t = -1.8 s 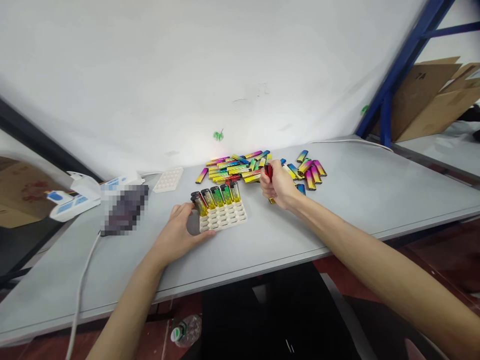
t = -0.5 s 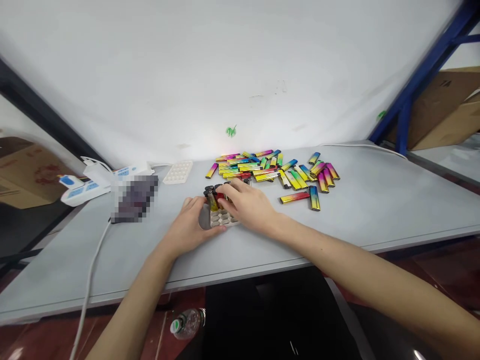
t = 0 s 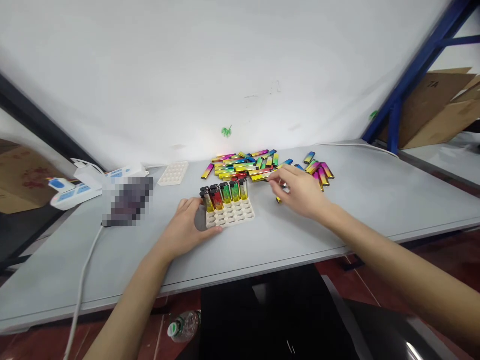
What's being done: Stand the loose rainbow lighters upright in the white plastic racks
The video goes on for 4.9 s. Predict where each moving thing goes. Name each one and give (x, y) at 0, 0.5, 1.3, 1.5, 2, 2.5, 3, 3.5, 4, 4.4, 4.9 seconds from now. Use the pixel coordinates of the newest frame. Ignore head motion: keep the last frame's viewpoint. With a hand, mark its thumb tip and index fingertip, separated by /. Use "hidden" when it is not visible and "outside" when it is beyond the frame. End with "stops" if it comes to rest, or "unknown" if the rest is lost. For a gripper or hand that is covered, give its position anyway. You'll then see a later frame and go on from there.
red and gold lighter: (280, 199) (286, 171) (287, 179) (287, 173) (288, 174) (290, 174) (288, 174) (266, 183) (229, 195) stops
right hand: (274, 183)/(269, 183) (274, 173)/(282, 170) (274, 171)/(278, 176) (269, 171)/(274, 176) (281, 159)/(286, 182) (283, 162)/(290, 182) (282, 164)/(288, 182) (260, 185)/(260, 185) (229, 201)/(229, 185) (227, 200)/(225, 188) (233, 195)/(230, 185)

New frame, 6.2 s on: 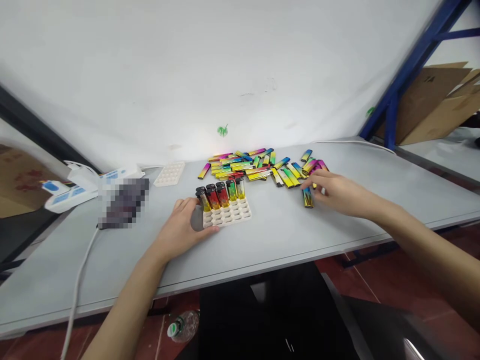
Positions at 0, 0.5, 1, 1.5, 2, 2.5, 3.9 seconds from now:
blue and gold lighter: (307, 197) (308, 186) (284, 161) (290, 173) (287, 175) (284, 177) (232, 193)
right hand: (310, 191)/(302, 189) (306, 193)/(308, 187) (275, 162)/(274, 170) (282, 158)/(286, 180) (279, 160)/(284, 182) (280, 163)/(275, 179) (234, 196)/(232, 187)

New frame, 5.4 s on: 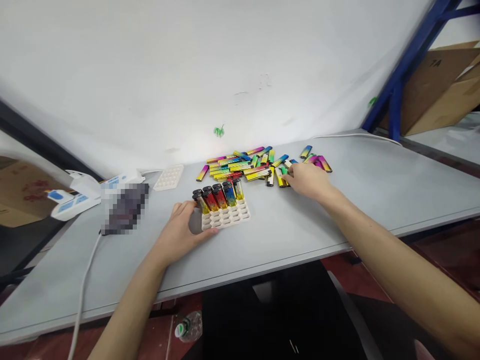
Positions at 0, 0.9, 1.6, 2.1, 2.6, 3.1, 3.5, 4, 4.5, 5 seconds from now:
green and gold lighter: (285, 173) (283, 169) (291, 164) (290, 166) (265, 176) (244, 193) (239, 192) stops
silver and gold lighter: (280, 178) (280, 178) (280, 178) (280, 178) (280, 178) (280, 178) (280, 178) (280, 178) (283, 173) (288, 165)
right hand: (285, 176)/(291, 179) (277, 162)/(277, 164) (289, 147)/(294, 170) (287, 150)/(292, 171) (263, 172)/(264, 176) (243, 197)/(247, 194) (242, 193)/(252, 194) (271, 180)/(281, 179) (284, 181)/(285, 172) (286, 146)/(289, 169)

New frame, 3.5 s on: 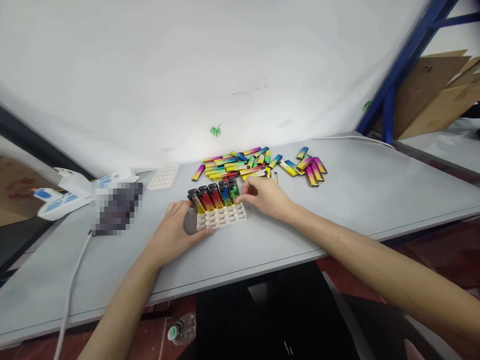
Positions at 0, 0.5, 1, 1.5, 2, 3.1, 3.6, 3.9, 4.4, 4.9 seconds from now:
silver and gold lighter: (275, 177) (275, 177) (279, 173) (284, 166) (285, 166) (251, 188) (207, 215) (202, 217) (201, 215) (199, 213)
white plastic rack: (221, 214) (221, 214) (221, 214) (221, 214) (221, 214) (223, 217) (213, 227) (210, 230) (210, 228) (224, 216)
right hand: (238, 194)/(248, 194) (268, 181)/(277, 180) (280, 182)/(282, 173) (282, 147)/(285, 170) (282, 151)/(286, 171) (247, 193)/(249, 196) (204, 220)/(202, 215) (201, 222)/(204, 217) (198, 220)/(212, 216) (260, 168)/(262, 172)

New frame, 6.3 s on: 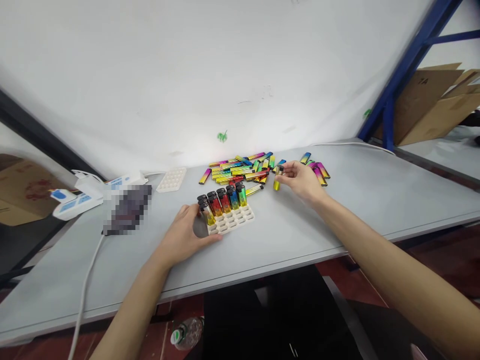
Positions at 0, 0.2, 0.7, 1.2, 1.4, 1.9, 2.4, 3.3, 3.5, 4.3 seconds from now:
silver and gold lighter: (277, 179) (284, 178) (290, 179) (292, 174) (293, 172) (291, 174) (271, 182) (217, 212) stops
right hand: (276, 178)/(280, 170) (276, 173)/(279, 170) (284, 158)/(282, 178) (288, 162)/(294, 178) (290, 159)/(292, 177) (289, 161)/(291, 178) (269, 176)/(268, 178) (220, 211)/(211, 202) (219, 211)/(214, 203) (260, 186)/(264, 183)

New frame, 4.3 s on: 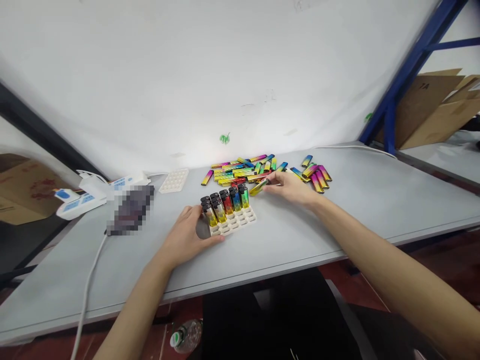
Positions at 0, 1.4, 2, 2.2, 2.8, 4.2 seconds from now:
silver and gold lighter: (259, 186) (283, 175) (282, 176) (282, 176) (245, 195) (228, 208)
right hand: (262, 189)/(266, 185) (279, 167)/(284, 182) (279, 166)/(284, 182) (280, 164)/(281, 181) (249, 196)/(249, 192) (264, 182)/(264, 179)

